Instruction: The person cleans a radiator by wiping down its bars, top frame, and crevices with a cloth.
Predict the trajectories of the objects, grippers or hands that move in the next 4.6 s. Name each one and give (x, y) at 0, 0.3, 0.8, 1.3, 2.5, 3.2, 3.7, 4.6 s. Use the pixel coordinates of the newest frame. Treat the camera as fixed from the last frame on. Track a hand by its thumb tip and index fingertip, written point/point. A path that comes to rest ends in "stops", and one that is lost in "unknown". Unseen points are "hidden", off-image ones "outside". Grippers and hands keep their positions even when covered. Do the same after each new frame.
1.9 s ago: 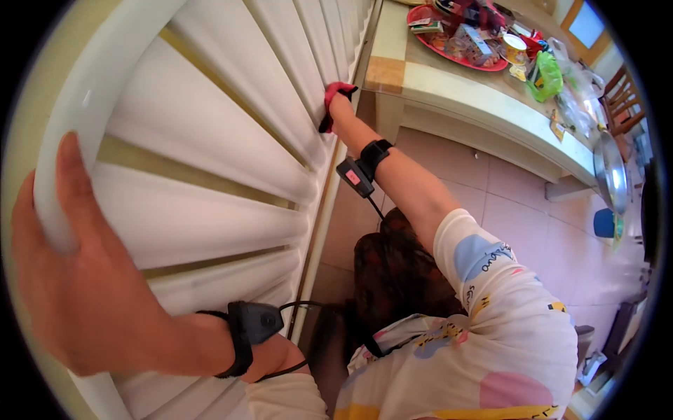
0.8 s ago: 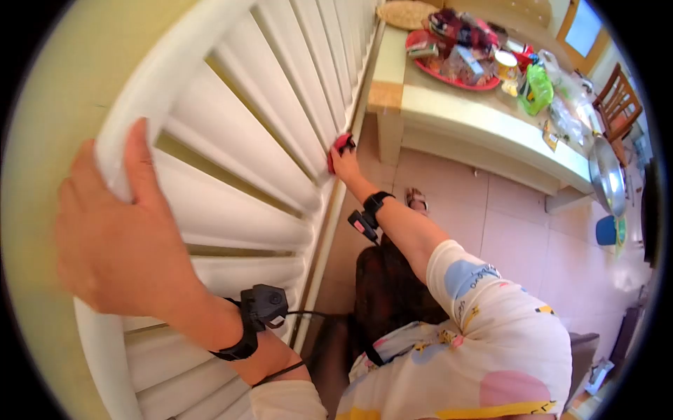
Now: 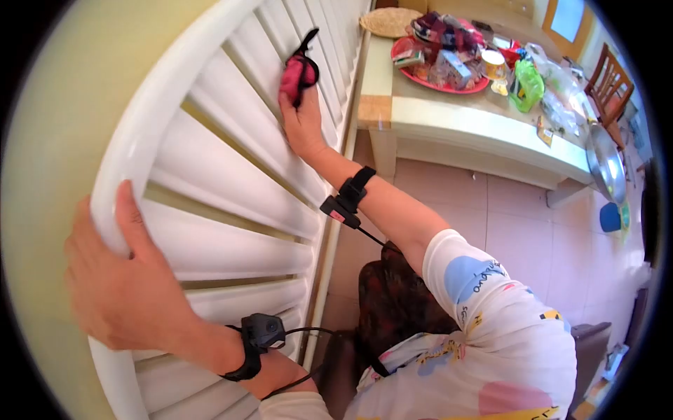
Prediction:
red cloth with black trim: (298, 76) (333, 154) outside (333, 68) (262, 34) (320, 165) (242, 119) (174, 191)
left hand: (123, 187)/(86, 202) (121, 183)/(84, 202) (114, 189)/(86, 203) (114, 194)/(68, 218) (118, 190)/(79, 208) (117, 185)/(80, 204) (122, 288)/(48, 266) outside/(114, 412)
right hand: (282, 95)/(292, 74) (327, 153)/(329, 156) (324, 1)/(330, 1) (324, 66)/(331, 73) (243, 34)/(256, 27) (308, 166)/(315, 164) (228, 147)/(237, 109) (155, 252)/(178, 203)

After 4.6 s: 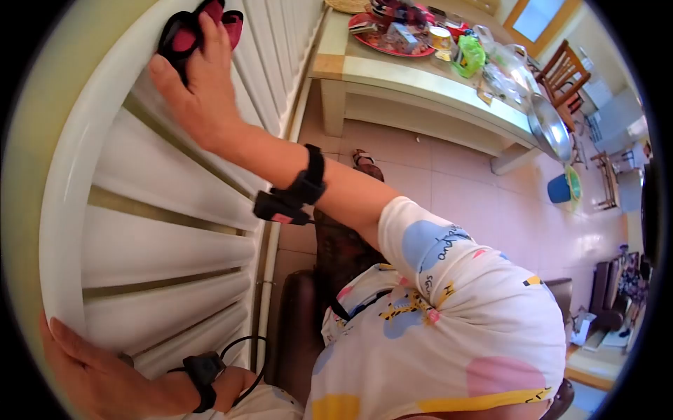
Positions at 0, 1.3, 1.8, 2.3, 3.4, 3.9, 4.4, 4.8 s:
red cloth with black trim: (196, 34) (167, 111) (260, 168) (256, 206) (263, 227) (205, 215) (246, 256) (255, 252)
left hand: (53, 320)/(44, 316) (51, 312)/(53, 314) (59, 333)/(58, 337) (58, 313)/(48, 319) (74, 323)/(57, 319) (79, 333)/(59, 330) stops
right hand: (159, 77)/(186, 54) (155, 105)/(158, 56) (250, 185)/(259, 162) (250, 197)/(255, 192) (277, 243)/(256, 232) (220, 226)/(180, 200) (261, 265)/(238, 269) (273, 259)/(252, 262)

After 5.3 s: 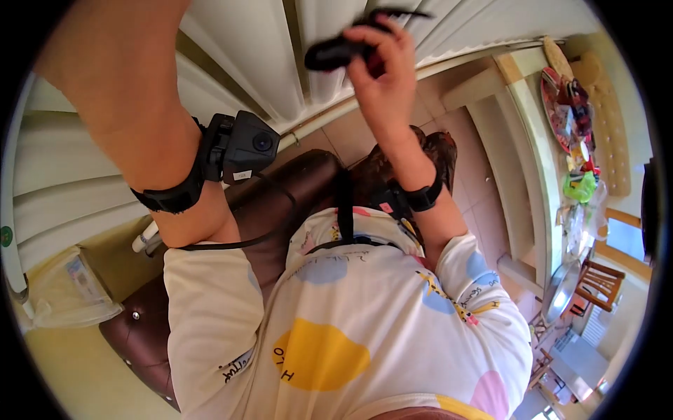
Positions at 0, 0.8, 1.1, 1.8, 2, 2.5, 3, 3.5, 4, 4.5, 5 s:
red cloth with black trim: (352, 47) (304, 105) (271, 37) (293, 115) (297, 126) (312, 164) (186, 168) (185, 117) (126, 113) (215, 136) (168, 107)
right hand: (358, 60)/(355, 34) (311, 123)/(304, 101) (289, 67)/(275, 23) (300, 136)/(277, 123) (312, 138)/(291, 125) (326, 165)/(310, 141) unknown

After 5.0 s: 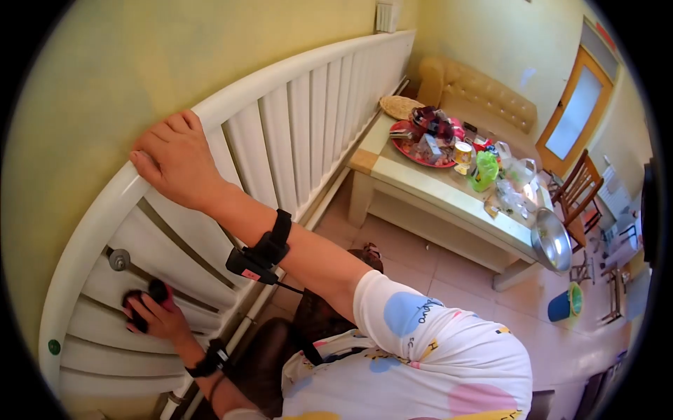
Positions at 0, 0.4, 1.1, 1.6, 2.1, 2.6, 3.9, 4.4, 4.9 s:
red cloth with black trim: (147, 304) (263, 213) (291, 178) (298, 133) (312, 136) (313, 196) (332, 113) (341, 106) (333, 166)
left hand: (158, 289)/(139, 292) (271, 211)/(258, 168) (210, 117)/(188, 103) (209, 115)/(189, 104) (205, 120)/(189, 106) (210, 114)/(188, 105) (209, 114)/(189, 106) (194, 120)/(182, 113) (193, 117)/(182, 111)
right hand: (141, 161)/(142, 153) (289, 202)/(265, 170) (278, 185)/(293, 171) (295, 126)/(307, 122) (309, 138)/(318, 133) (311, 187)/(311, 187) (331, 102)/(325, 107) (341, 105)/(345, 101) (329, 165)/(334, 165)

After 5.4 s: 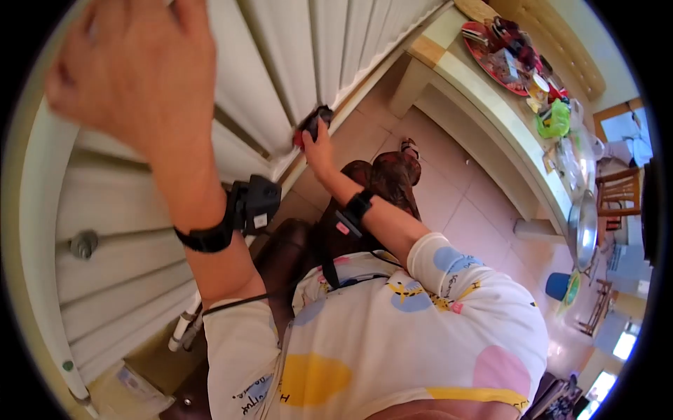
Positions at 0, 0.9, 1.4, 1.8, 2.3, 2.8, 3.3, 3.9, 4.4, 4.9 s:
red cloth with black trim: (313, 125) (267, 210) (227, 281) (105, 386) (127, 350) (123, 353) (189, 302) (196, 292) (187, 309) (92, 355)
left hand: outside (267, 220)/(257, 212) (212, 276)/(214, 268) (112, 384)/(101, 389) (126, 333)/(115, 343) (110, 349)/(108, 371) (177, 321)/(172, 314) (178, 308)/(176, 295) (167, 321)/(169, 319) (86, 339)/(81, 372)
right hand: (305, 129)/(315, 116) (281, 212)/(277, 206) (271, 180)/(262, 154) unknown

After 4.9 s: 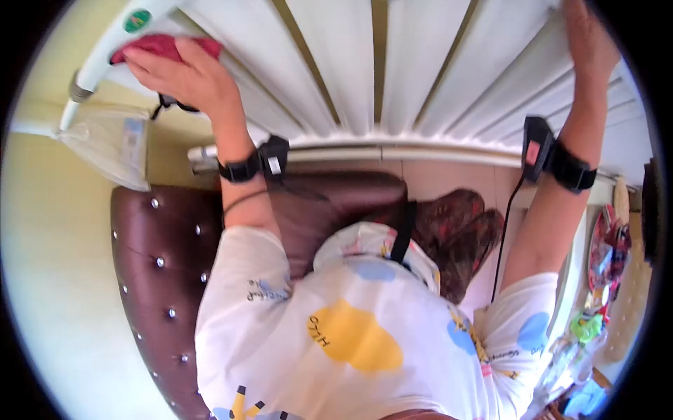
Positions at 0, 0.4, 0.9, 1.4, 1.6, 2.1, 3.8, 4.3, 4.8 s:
red cloth with black trim: (168, 52) (260, 118) (310, 142) (293, 120) (297, 83) (291, 90) hidden hidden (378, 151)
left hand: (189, 35)/(128, 53) (278, 110)/(239, 119) (291, 130)/(291, 127) (270, 109)/(277, 99) (311, 84)/(267, 67) (313, 85)/(280, 70) unknown

